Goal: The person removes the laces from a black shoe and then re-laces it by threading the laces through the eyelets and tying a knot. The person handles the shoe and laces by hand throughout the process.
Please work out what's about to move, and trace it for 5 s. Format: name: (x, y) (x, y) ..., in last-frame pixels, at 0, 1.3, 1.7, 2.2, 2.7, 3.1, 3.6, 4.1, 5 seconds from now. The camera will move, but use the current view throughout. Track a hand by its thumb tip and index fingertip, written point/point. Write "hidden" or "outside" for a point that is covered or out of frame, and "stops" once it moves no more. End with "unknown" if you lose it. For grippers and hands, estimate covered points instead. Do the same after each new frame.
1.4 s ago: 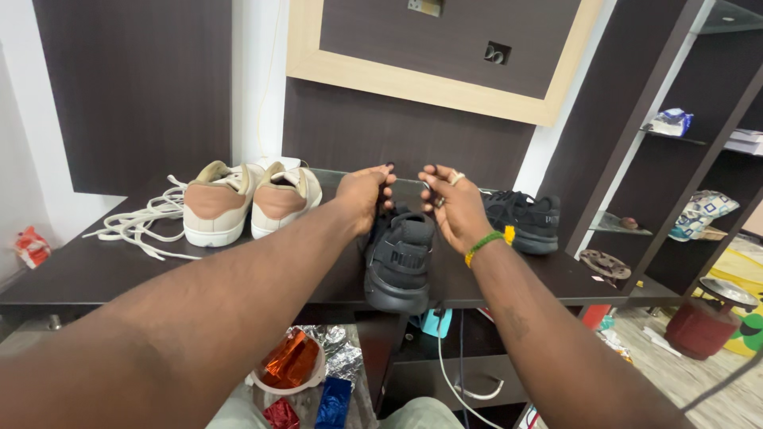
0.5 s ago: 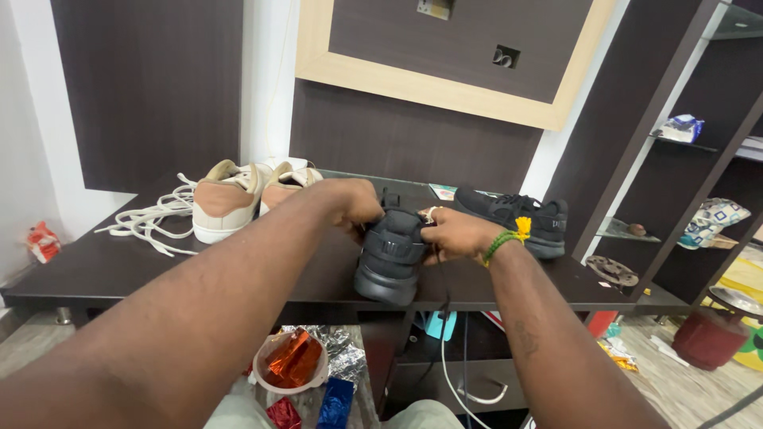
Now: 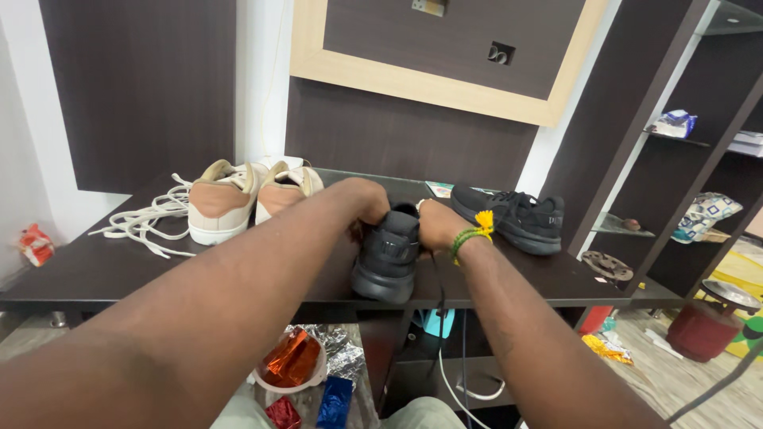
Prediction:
black shoelace: (436, 268) (434, 266) (428, 257) (389, 213) (389, 212) (391, 208) (399, 200) (403, 190) (404, 188)
left hand: (385, 224)/(375, 232) (382, 217)/(357, 224) (382, 224)/(360, 240) (352, 208)/(350, 216) (341, 218)/(329, 235) (344, 190)/(341, 208) (370, 161)/(376, 168) (396, 170)/(402, 172) (391, 147)/(397, 152)
right hand: (415, 230)/(415, 230) (414, 220)/(414, 209) (422, 221)/(416, 223) (432, 215)/(429, 224) (447, 231)/(446, 244) (456, 213)/(449, 226) (446, 159)/(444, 171) (422, 173)/(416, 164) (422, 161)/(410, 155)

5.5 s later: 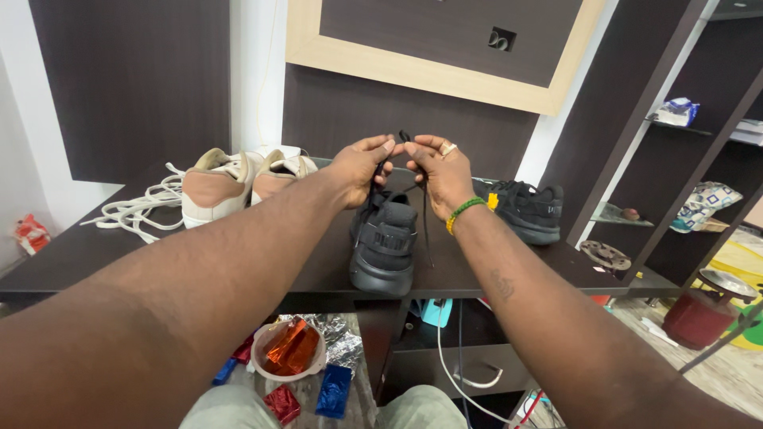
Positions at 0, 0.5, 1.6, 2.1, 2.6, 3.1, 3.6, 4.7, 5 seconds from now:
black shoelace: (399, 167) (386, 162) (382, 174) (372, 176) (386, 178) (389, 174) (391, 165) (381, 198) (384, 197)
left hand: (390, 141)/(394, 140) (388, 138)/(395, 150) (376, 157)/(382, 160) (375, 153)/(378, 157) (385, 162)/(390, 157) (381, 173)/(389, 164) (365, 171)/(363, 159) (328, 183)/(333, 182) (343, 182)/(335, 164)
right hand: (412, 147)/(418, 141) (400, 145)/(413, 139) (395, 158)/(393, 160) (387, 177)/(385, 167) (393, 172)/(403, 157) (402, 160)/(395, 154) (420, 153)/(419, 151) (437, 181)/(433, 180) (438, 182)/(436, 173)

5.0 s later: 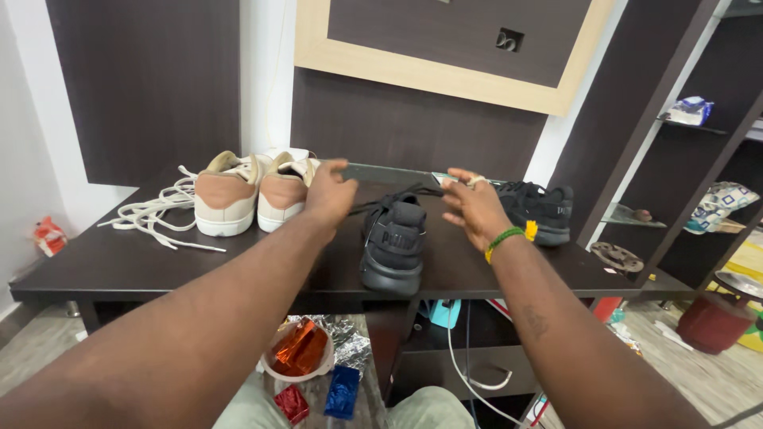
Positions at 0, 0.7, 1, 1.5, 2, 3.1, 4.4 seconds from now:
black shoelace: (393, 198) (382, 210) (378, 212) (378, 209) (377, 208) (383, 205) (390, 197)
left hand: (352, 184)/(344, 166) (392, 199)/(386, 200) (389, 201)/(389, 199) (392, 196)/(390, 202) (392, 194)/(393, 203) (377, 205)/(364, 224) (358, 207)/(369, 181)
right hand: (448, 183)/(446, 174) (423, 204)/(411, 200) (425, 209)/(414, 207) (401, 201)/(403, 194) (399, 190)/(399, 188) (429, 205)/(391, 175) (425, 200)/(409, 177)

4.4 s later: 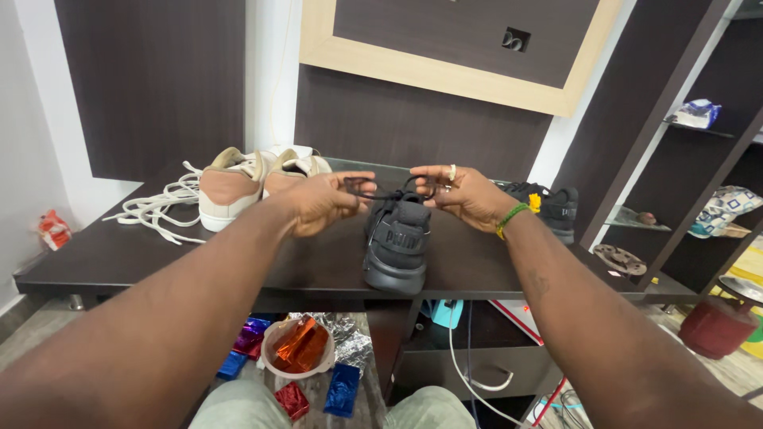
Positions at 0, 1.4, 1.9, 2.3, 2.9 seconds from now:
black shoelace: (395, 194) (399, 190) (404, 185) (395, 191) (419, 191)
left hand: (362, 204)/(373, 179) (382, 154)/(393, 162) (399, 156)/(403, 167) (371, 158)/(377, 167) (401, 211)/(410, 198)
right hand: (429, 199)/(413, 175) (436, 158)/(420, 156) (433, 161)/(422, 160) (432, 175)/(422, 162) (534, 208)/(569, 177)

